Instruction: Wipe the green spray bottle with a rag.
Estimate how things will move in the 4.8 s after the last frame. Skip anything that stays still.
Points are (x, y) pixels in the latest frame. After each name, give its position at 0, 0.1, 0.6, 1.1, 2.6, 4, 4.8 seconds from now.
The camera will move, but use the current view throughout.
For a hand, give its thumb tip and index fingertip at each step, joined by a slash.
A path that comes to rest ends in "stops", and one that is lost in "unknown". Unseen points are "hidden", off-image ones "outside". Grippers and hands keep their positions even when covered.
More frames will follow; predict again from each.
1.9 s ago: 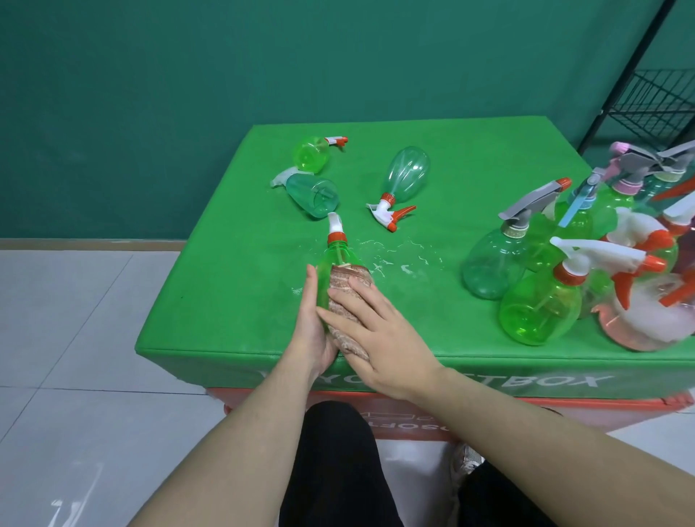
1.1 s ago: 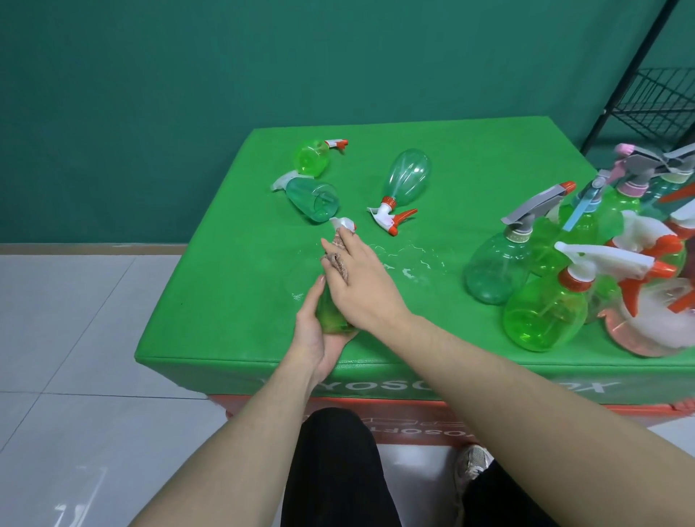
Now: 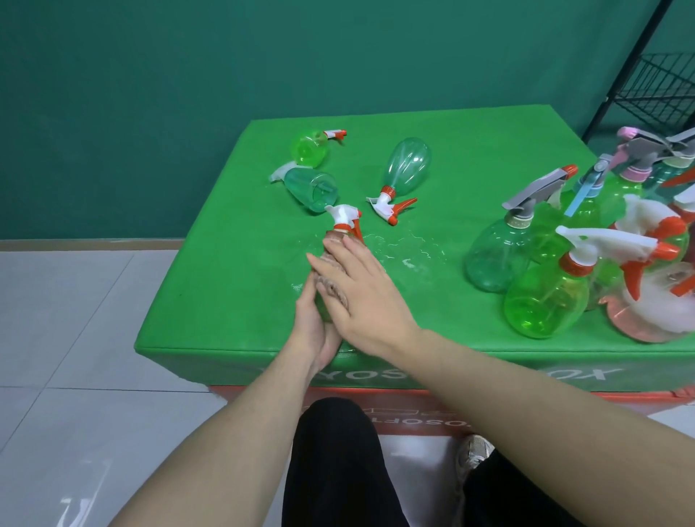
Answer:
brown striped rag: (339, 277) (337, 265) (337, 272) (346, 300) (344, 298) (343, 299) (355, 256)
left hand: (321, 269)/(347, 262) (321, 269)/(345, 258) (321, 270)/(349, 266) (322, 257)/(349, 275) (316, 263)/(364, 277) (313, 263)/(363, 277) (332, 269)/(341, 257)
right hand: (326, 284)/(313, 253) (321, 268)/(310, 240) (324, 280)/(319, 250) (338, 335)/(324, 295) (334, 326)/(320, 288) (333, 327)/(321, 287) (338, 244)/(336, 226)

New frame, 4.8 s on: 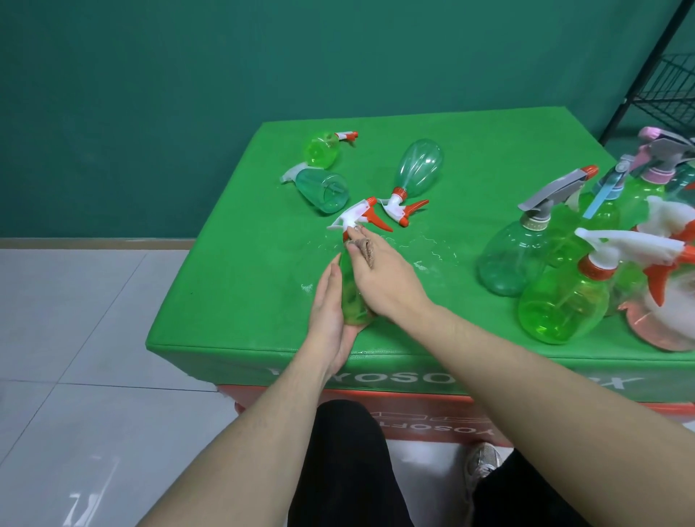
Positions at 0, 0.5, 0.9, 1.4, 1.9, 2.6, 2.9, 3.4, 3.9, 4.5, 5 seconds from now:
brown striped rag: (366, 256) (368, 294) (367, 294) (369, 255) (363, 292) (370, 266) (376, 261) (374, 298) (377, 273) (368, 279) (371, 301)
left hand: (343, 269)/(352, 258) (336, 265)/(351, 263) (351, 269)/(350, 263) (351, 273)/(353, 263) (345, 263)/(348, 265) (350, 269)/(355, 261) (344, 273)/(351, 261) (346, 273)/(344, 265) (362, 278)/(360, 266) (346, 279)/(350, 263) (360, 269)/(349, 265)
right hand: (349, 244)/(347, 226) (357, 310)/(350, 272) (354, 309)/(348, 269) (349, 243)/(349, 222) (352, 304)/(347, 266) (352, 260)/(353, 231) (358, 249)/(358, 228) (361, 315)/(356, 275) (361, 269)/(362, 238) (353, 284)/(353, 253) (357, 320)/(354, 276)

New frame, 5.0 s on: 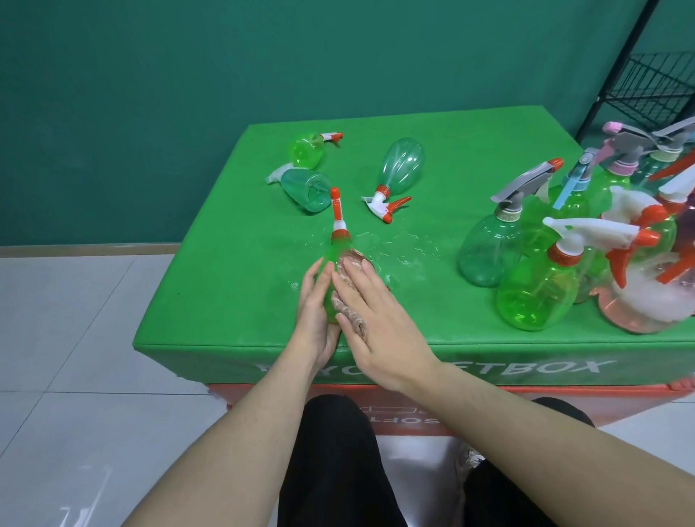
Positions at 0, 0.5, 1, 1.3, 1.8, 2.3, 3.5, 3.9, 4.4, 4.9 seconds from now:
lime green spray bottle with white and orange trigger: (340, 268) (341, 272) (332, 269) (343, 262) (356, 266) (370, 252) (447, 266) (453, 267) stops
brown striped rag: (353, 293) (353, 248) (354, 282) (361, 278) (386, 252) (417, 281) (492, 355) (458, 364) (365, 309) (369, 257)
left hand: (342, 263)/(333, 261) (334, 270)/(347, 267) (326, 254)/(345, 265) (345, 256)/(341, 255) (371, 260)/(358, 252) (391, 256)/(375, 241) (485, 288)/(436, 243) (440, 286)/(409, 253) (327, 279)/(324, 262) (372, 217)/(379, 194)
right hand: (340, 312)/(336, 270) (335, 237)/(339, 218) (336, 292)/(337, 255) (349, 286)/(348, 247) (365, 233)/(357, 210) (411, 231)/(378, 237) (489, 323)/(487, 329) (454, 326)/(446, 336) (365, 275)/(353, 286) (372, 231)/(367, 237)

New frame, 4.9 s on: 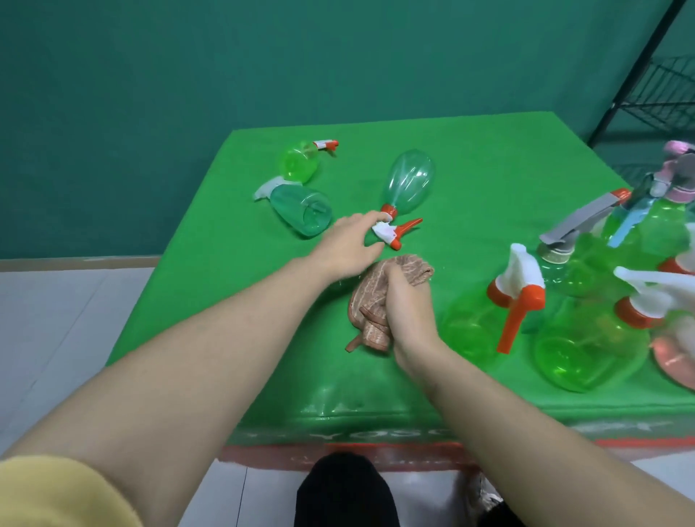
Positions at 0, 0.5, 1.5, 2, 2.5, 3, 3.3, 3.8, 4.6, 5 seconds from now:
brown striped rag: (381, 300) (384, 304) (383, 364) (387, 359) (369, 346) (378, 337) (368, 335) (369, 313) (391, 304) (365, 311)
clear teal spray bottle with white and orange trigger: (405, 191) (373, 208) (299, 312) (303, 332) (310, 346) (315, 342) (311, 340) (314, 330) (312, 333) (304, 328)
left hand: (381, 246)/(388, 217) (388, 260)/(385, 243) (374, 345)/(353, 320) (323, 375)/(334, 300) (342, 387)/(332, 326) (336, 380)/(332, 312) (331, 374)/(325, 311) (333, 363)/(323, 306) (335, 364)/(321, 305) (328, 349)/(313, 300)
right hand: (384, 268)/(378, 275) (387, 271)/(378, 274) (358, 321)/(351, 332) (371, 313)/(363, 323) (395, 302)/(353, 307) (410, 301)/(369, 302) (397, 292)/(355, 298) (388, 275)/(357, 275) (392, 256)/(369, 293) (357, 315)/(346, 284)

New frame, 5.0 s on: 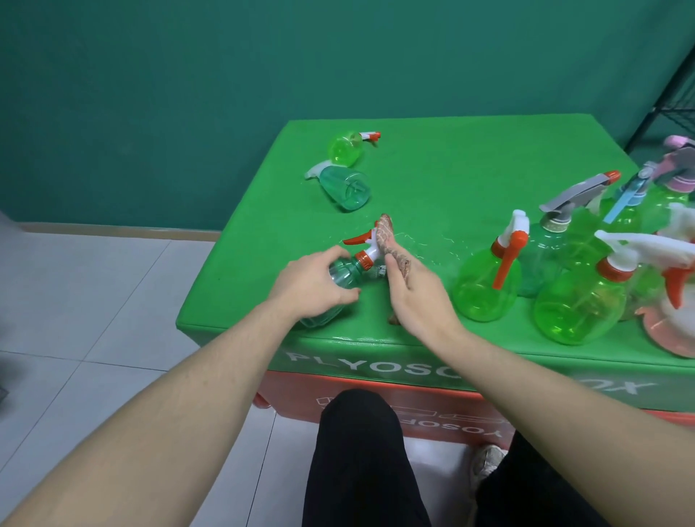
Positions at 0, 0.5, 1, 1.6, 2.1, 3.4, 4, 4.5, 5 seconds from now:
brown striped rag: (392, 256) (383, 242) (388, 255) (378, 237) (381, 247) (382, 255) (378, 242) (384, 268) (389, 256)
clear teal spray bottle with white and orange trigger: (340, 280) (347, 281) (350, 282) (349, 291) (350, 292) (345, 295) (342, 292) (332, 276) (351, 268)
left hand: (359, 288)/(351, 252) (364, 293)/(355, 255) (368, 295)/(355, 256) (368, 299)/(356, 260) (367, 302)/(355, 263) (362, 312)/(360, 267) (360, 310)/(355, 266) (358, 275)/(337, 247) (373, 267)/(346, 239)
right hand: (385, 257)/(378, 237) (373, 259)/(374, 229) (384, 278)/(380, 244) (363, 264)/(351, 239) (376, 267)/(380, 249) (376, 247)/(388, 268) (387, 218)/(385, 253) (400, 224)/(384, 245) (403, 230)/(380, 236)

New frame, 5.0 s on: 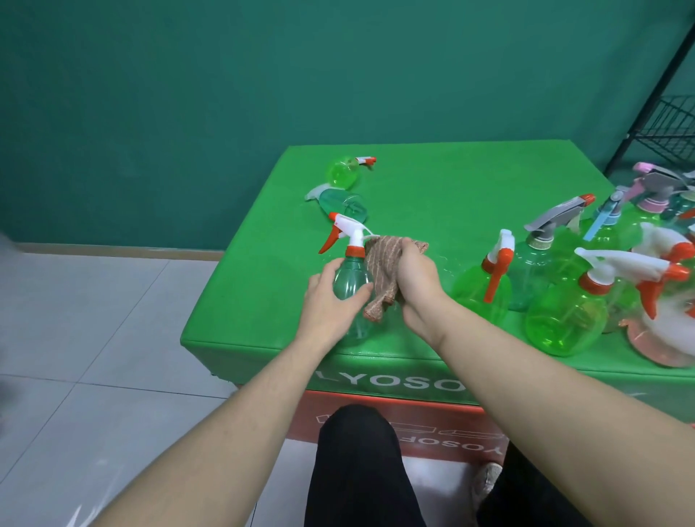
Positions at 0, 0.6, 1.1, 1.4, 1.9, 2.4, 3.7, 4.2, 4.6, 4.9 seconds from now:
brown striped rag: (387, 273) (380, 259) (380, 278) (371, 257) (382, 288) (375, 240) (359, 270) (357, 308) (345, 279) (349, 266)
left hand: (372, 284)/(346, 258) (363, 286)/(352, 255) (364, 275)/(352, 259) (352, 275)/(349, 255) (340, 269)/(334, 269) (342, 263)/(355, 272) (350, 272)/(349, 263) (334, 273)/(342, 270) (337, 274)/(341, 265) (340, 278)/(344, 270)
right hand: (399, 248)/(378, 255) (368, 235)/(347, 261) (384, 244)/(361, 258) (358, 245)/(351, 248) (391, 255)/(380, 267) (371, 232)/(353, 244) (339, 285)/(348, 251) (349, 332)/(346, 296) (346, 276)/(343, 251) (351, 260)/(346, 241)

